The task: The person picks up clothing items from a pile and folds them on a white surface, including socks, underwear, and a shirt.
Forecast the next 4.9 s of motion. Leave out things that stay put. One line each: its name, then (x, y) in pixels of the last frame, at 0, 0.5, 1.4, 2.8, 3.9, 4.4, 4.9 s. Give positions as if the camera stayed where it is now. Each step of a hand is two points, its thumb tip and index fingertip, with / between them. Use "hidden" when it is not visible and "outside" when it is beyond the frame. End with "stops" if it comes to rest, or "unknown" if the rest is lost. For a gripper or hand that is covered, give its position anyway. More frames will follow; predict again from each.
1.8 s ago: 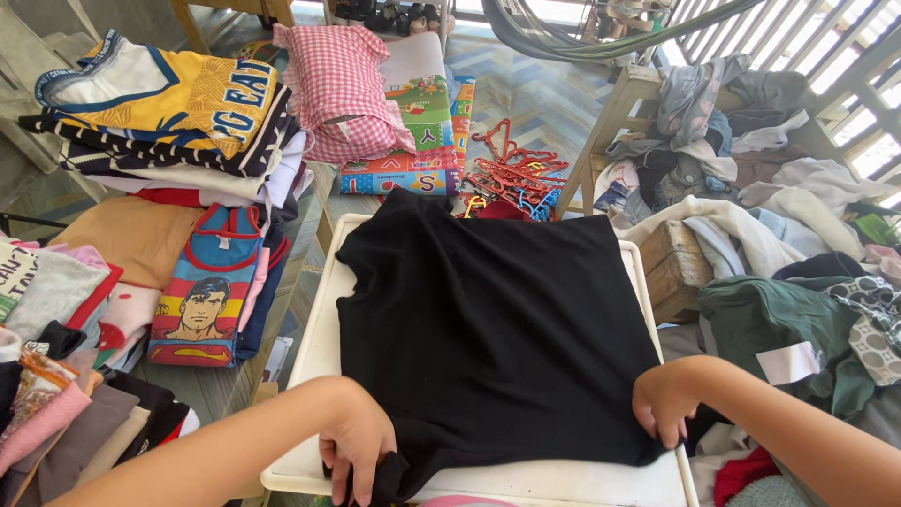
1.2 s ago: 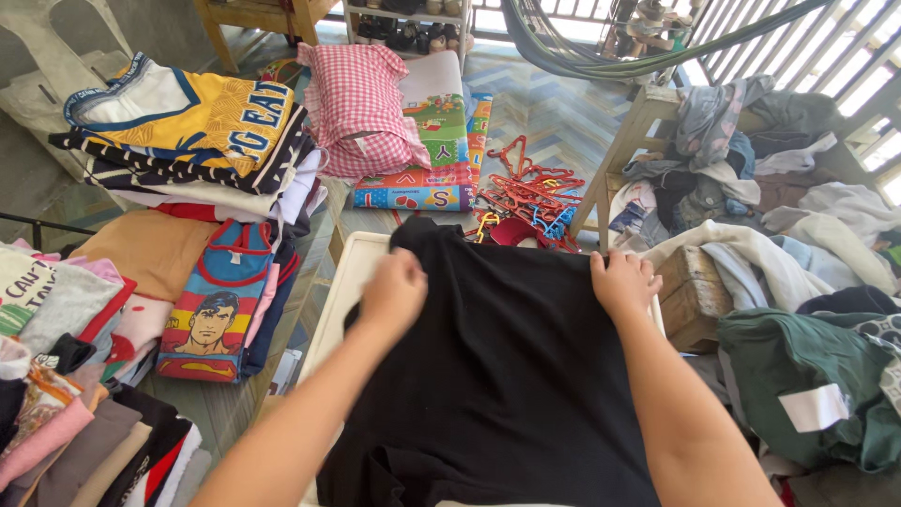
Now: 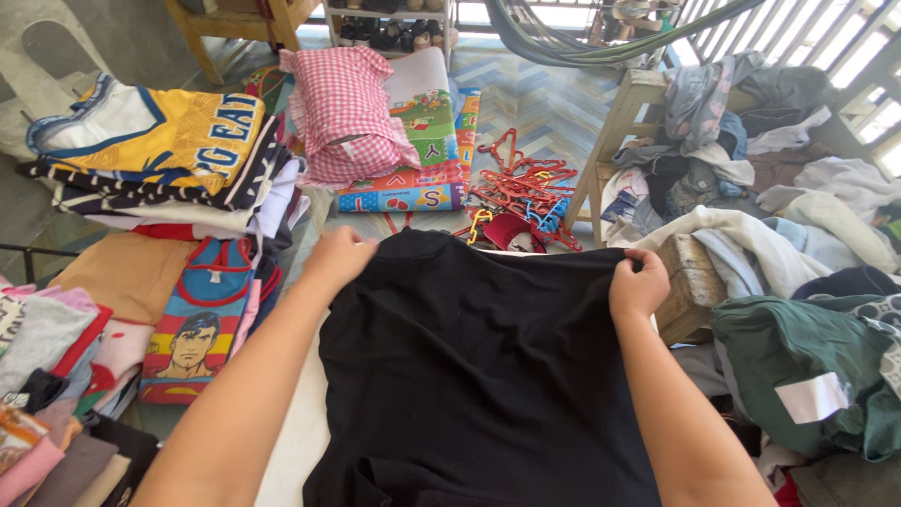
black t-shirt: (486, 377) (514, 389) (501, 368) (489, 362) (493, 341) (486, 351) (492, 359)
left hand: (369, 244)/(352, 241) (472, 374)/(476, 352) (388, 199)/(380, 181) (347, 290)/(349, 266) (354, 249)/(350, 244) (346, 250)/(340, 236) (354, 260)/(345, 246)
right hand: (631, 256)/(630, 250) (625, 260)/(627, 254) (624, 259)/(624, 252) (603, 249)/(608, 255) (632, 235)/(644, 228) (379, 432)/(370, 391) (367, 449)/(364, 434)

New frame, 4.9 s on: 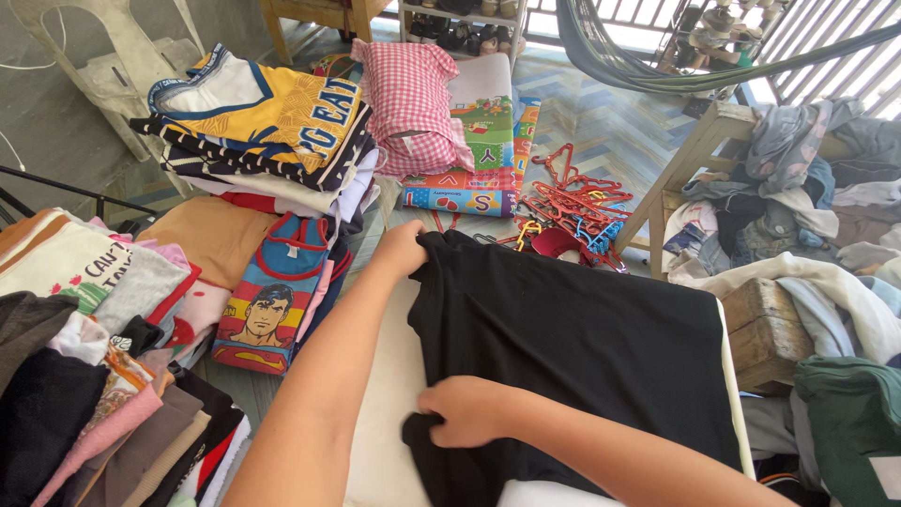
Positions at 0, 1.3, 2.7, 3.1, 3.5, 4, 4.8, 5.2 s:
black t-shirt: (563, 366) (578, 353) (542, 379) (543, 374) (552, 380) (551, 388) (537, 345) (542, 355)
left hand: (430, 249)/(422, 235) (411, 247)/(417, 244) (373, 356)/(369, 323) (367, 473)/(416, 428) (403, 454)/(421, 441) (405, 410)/(415, 400) (327, 385)/(333, 375) (431, 366)/(385, 357)
right hand: (440, 433)/(435, 419) (452, 286)/(455, 293) (665, 342)/(678, 306) (637, 456)/(645, 432) outside/(723, 505) (753, 482)/(718, 460) (732, 384)/(723, 381) (706, 383)/(706, 383)

